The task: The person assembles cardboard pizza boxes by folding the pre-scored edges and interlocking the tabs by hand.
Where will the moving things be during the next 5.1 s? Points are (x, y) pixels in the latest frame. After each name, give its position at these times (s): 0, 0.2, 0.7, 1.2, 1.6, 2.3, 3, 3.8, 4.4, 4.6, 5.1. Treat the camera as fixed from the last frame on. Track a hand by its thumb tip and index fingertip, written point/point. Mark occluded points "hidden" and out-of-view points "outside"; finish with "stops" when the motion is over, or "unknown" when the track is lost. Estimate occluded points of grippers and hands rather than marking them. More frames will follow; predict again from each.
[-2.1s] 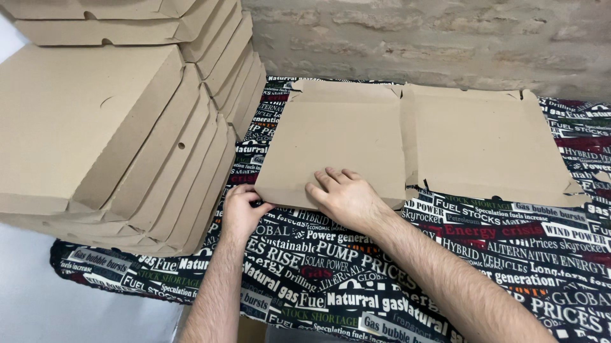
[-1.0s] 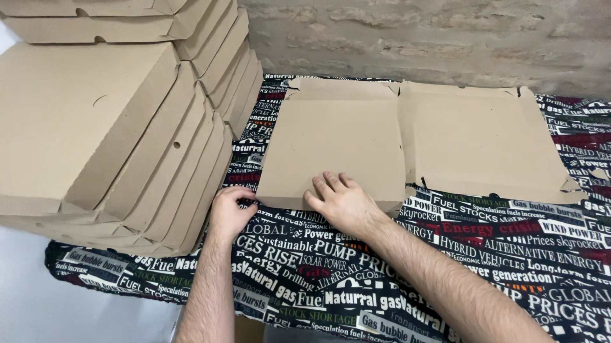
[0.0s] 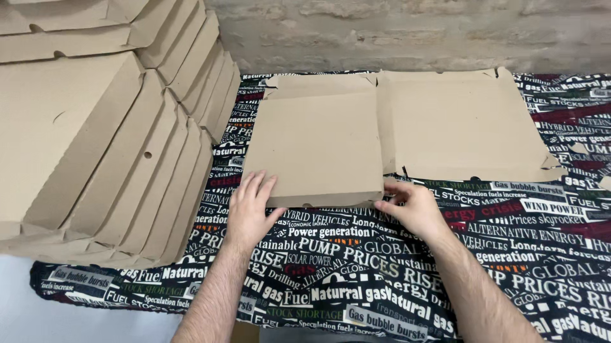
closed cardboard pizza box: (314, 146) (315, 144) (315, 145) (314, 146) (316, 147) (308, 137) outside outside stops
cardboard pizza box base: (320, 85) (320, 85) (320, 85) (320, 85) (320, 85) (320, 85) (320, 85) (320, 85) (320, 85) (320, 85) (310, 133)
left hand: (284, 210)/(275, 177) (284, 210)/(274, 176) (287, 213)/(275, 179) (279, 198)/(276, 181) (274, 193)/(226, 178) (272, 183)/(258, 175) outside outside (319, 195)/(313, 187) (333, 192)/(331, 173) (344, 193)/(341, 180)
right hand: (378, 207)/(383, 186) (376, 206)/(378, 190) (374, 212)/(383, 188) (374, 189)/(375, 202) (371, 192)/(368, 199) (402, 182)/(367, 205) (357, 204)/(359, 211) (355, 211)/(359, 216) (339, 218)/(342, 217) (345, 214)/(345, 213) (377, 203)/(375, 185)

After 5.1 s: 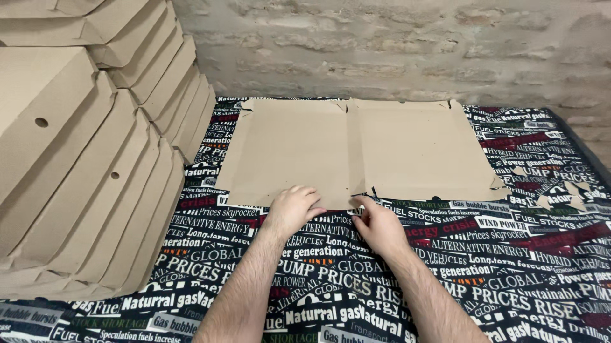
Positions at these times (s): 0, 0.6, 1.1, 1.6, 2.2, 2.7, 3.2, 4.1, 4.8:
cardboard pizza box base: (290, 152) (313, 152) (346, 153) (361, 160) (383, 163) (377, 164) (377, 175) (363, 181) (351, 157)
left hand: (324, 210)/(321, 198) (303, 197)/(299, 186) (310, 197)/(308, 195) (338, 217)/(333, 216) (323, 216)/(317, 197) (340, 229)/(327, 217) (321, 203)/(314, 187) (286, 170)/(293, 177) (276, 170)/(288, 170)
right hand: (355, 220)/(353, 203) (391, 191)/(389, 184) (375, 201)/(376, 213) (373, 194)/(373, 199) (406, 188)/(402, 193) (404, 184)/(402, 191) (405, 190)/(408, 189) (431, 192)/(421, 187) (472, 185)/(422, 175)

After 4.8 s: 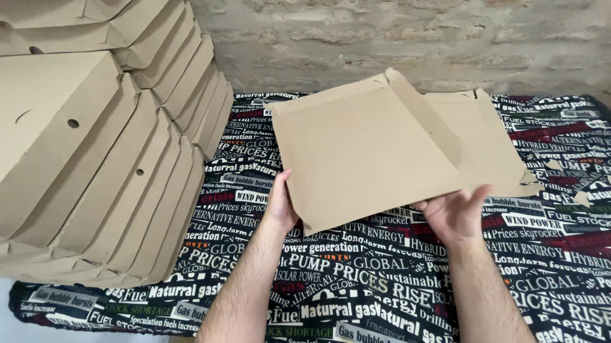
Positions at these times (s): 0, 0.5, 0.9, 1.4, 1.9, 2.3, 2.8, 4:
cardboard pizza box base: (361, 152) (359, 159) (360, 159) (365, 161) (393, 162) (397, 162) (405, 160) (406, 144)
left hand: (292, 166)/(304, 166) (325, 192)/(321, 187) (320, 180)/(307, 179) (323, 196)/(312, 180) (332, 187)/(308, 162) (359, 216)/(348, 202) (353, 215)/(346, 202) (355, 226)/(346, 211)
right hand: (497, 179)/(442, 169) (404, 200)/(408, 205) (394, 199)/(400, 204) (401, 187)/(407, 190) (414, 185)/(410, 189) (412, 182)/(411, 187) (411, 186)/(412, 188) (403, 190)/(408, 184)

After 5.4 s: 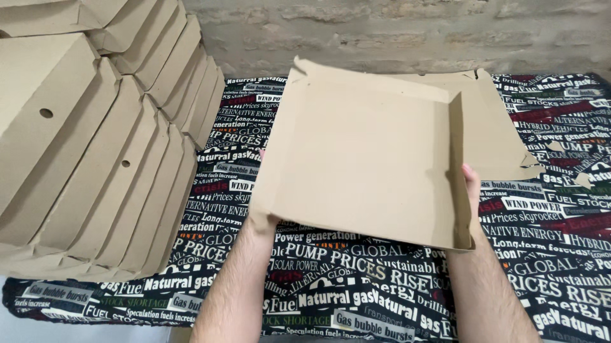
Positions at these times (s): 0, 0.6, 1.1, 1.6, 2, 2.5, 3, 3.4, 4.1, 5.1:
cardboard pizza box base: (363, 157) (369, 156) (374, 135) (391, 137) (407, 141) (415, 138) (411, 131) (395, 136) (357, 175) (365, 136)
left hand: (253, 140)/(285, 141) (284, 157)/(292, 158) (301, 161)/(309, 154) (323, 171)/(307, 151) (347, 206)/(335, 176) (351, 197)/(346, 197) (355, 202)/(349, 202) (303, 166)/(304, 172) (280, 162)/(276, 157) (298, 158)/(298, 151)
right hand: (475, 159)/(447, 153) (482, 150)/(439, 145) (421, 172)/(417, 158) (419, 176)/(422, 167) (431, 169)/(426, 165) (432, 170)/(424, 165) (426, 175)/(424, 171) (453, 163)/(434, 155) (441, 165)/(429, 166) (421, 174)/(416, 165)

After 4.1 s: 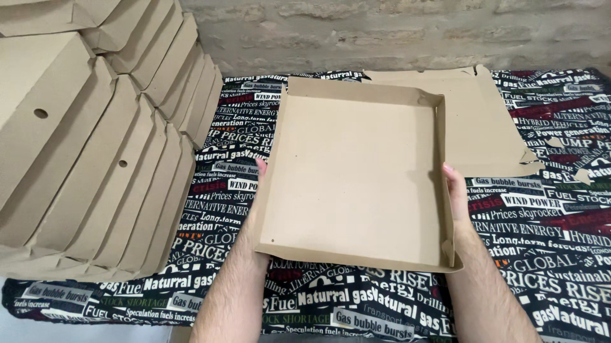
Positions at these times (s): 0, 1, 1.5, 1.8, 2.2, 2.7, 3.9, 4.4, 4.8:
cardboard pizza box base: (355, 173) (363, 134) (389, 125) (410, 121) (404, 125) (402, 120) (399, 123) (359, 128) (308, 125)
left hand: (278, 161)/(274, 157) (295, 157)/(296, 151) (313, 173)/(296, 147) (341, 200)/(336, 167) (339, 192)/(331, 178) (340, 192)/(333, 192) (328, 179)/(320, 171) (301, 159)/(299, 155) (285, 165)/(280, 168)
right hand: (440, 163)/(428, 164) (419, 172)/(415, 163) (420, 170)/(420, 170) (436, 166)/(433, 165) (436, 167)/(432, 167) (427, 168)/(425, 168) (430, 172)/(425, 166) (412, 171)/(409, 162) (406, 172)/(398, 156)

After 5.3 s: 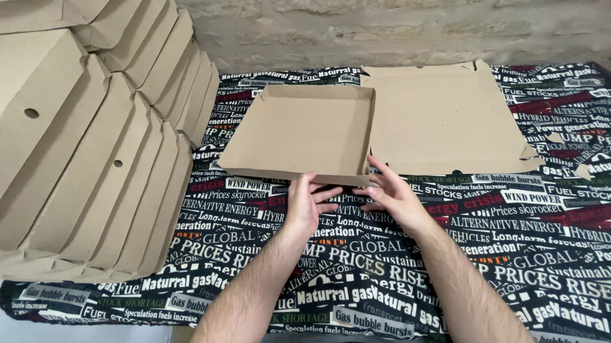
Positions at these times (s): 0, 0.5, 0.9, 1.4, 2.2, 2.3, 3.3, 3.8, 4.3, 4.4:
cardboard pizza box base: (304, 134) (307, 136) (298, 136) (285, 140) stops
cardboard pizza box lid: (443, 119) (443, 119) (443, 119) (443, 117) (431, 145) (432, 151) (425, 157) (429, 144) (416, 155) (411, 153)
left hand: (313, 171)/(314, 176) (344, 193)/(338, 178) (327, 189)/(322, 185) (320, 188)/(315, 182) (352, 194)/(346, 171) (355, 193)/(351, 173) (366, 204)/(357, 173) (351, 190)/(337, 176) (336, 189)/(304, 172) (330, 187)/(296, 170)
right hand: (368, 189)/(369, 157) (373, 185)/(374, 166) (399, 178)/(401, 168) (406, 170)/(407, 166) (399, 176)/(400, 175) (390, 181)/(388, 182) (376, 193)/(372, 190) (355, 221)/(358, 222) (390, 189)/(385, 185) (397, 183)/(390, 179)

